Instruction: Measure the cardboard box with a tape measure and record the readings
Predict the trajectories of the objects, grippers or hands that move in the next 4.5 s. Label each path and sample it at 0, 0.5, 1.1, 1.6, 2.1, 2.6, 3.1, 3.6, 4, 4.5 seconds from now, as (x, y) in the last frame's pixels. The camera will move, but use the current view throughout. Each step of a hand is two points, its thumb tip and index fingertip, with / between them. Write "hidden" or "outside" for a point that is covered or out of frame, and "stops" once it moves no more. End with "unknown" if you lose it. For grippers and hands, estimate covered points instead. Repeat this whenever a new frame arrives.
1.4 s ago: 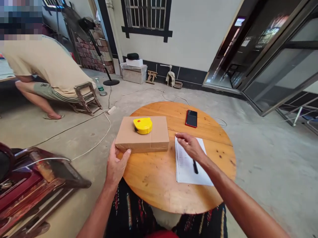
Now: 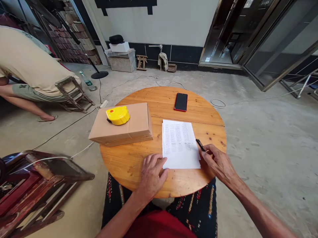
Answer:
black pen: (201, 146) (206, 149) (223, 154) (191, 151) (188, 150) (186, 154) (186, 153) (186, 154) (184, 155) (183, 155)
right hand: (204, 153)/(203, 154) (201, 152)/(199, 150) (219, 147)/(207, 151) (178, 148)/(178, 149) (177, 147)/(176, 151) (175, 151)/(174, 154) (175, 150)/(175, 153) (176, 150)/(175, 153) stops

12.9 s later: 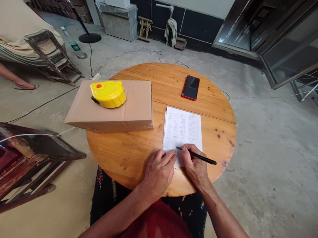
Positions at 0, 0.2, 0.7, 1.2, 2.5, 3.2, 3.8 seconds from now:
yellow tape measure: (109, 94) (109, 94) (109, 94) (109, 94) (109, 94) (109, 94) (191, 118)
brown cardboard box: (112, 106) (112, 106) (112, 106) (112, 106) (112, 106) (112, 106) (129, 124)
black pen: (197, 155) (197, 156) (198, 156) (205, 156) (196, 135) stops
left hand: (170, 162)/(178, 156) (170, 162)/(178, 156) (170, 162)/(178, 156) (171, 163)/(178, 158) (175, 158)/(180, 157) (93, 161)/(99, 151) (93, 141)/(90, 124)
right hand: (184, 148)/(181, 151) (184, 148)/(181, 151) (184, 149)/(181, 152) (192, 145)/(190, 140) (211, 158)/(207, 149) (146, 124)/(150, 103) (187, 121)/(186, 107)

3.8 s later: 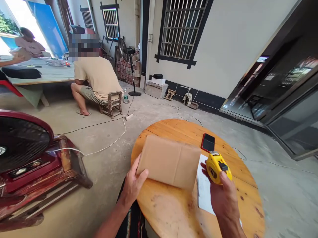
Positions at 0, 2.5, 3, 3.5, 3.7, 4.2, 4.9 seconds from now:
yellow tape measure: (218, 169) hidden outside (223, 165) (218, 162) (233, 167) (241, 174)
brown cardboard box: (169, 163) (179, 173) (179, 173) (184, 174) stops

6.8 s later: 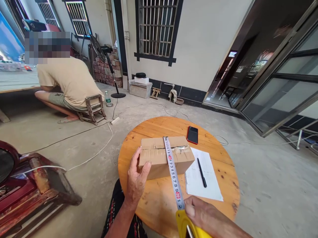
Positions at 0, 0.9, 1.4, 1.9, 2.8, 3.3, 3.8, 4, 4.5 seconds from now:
yellow tape measure: (191, 228) (183, 237) (214, 225) (209, 188) hidden hidden outside outside hidden
brown cardboard box: (165, 157) (169, 158) (167, 158) (161, 167) (160, 169) (164, 169) stops
left hand: (148, 161)/(141, 149) (147, 157)/(142, 146) (148, 159)/(140, 147) (139, 165)/(139, 162) (141, 186)/(127, 165) (145, 184)/(138, 167) (147, 184)/(140, 167) (147, 183)/(140, 167) (125, 179)/(119, 161)
right hand: (183, 204)/(183, 219) (178, 212)/(171, 221) (214, 206)/(195, 192) (213, 172)/(202, 169) unknown

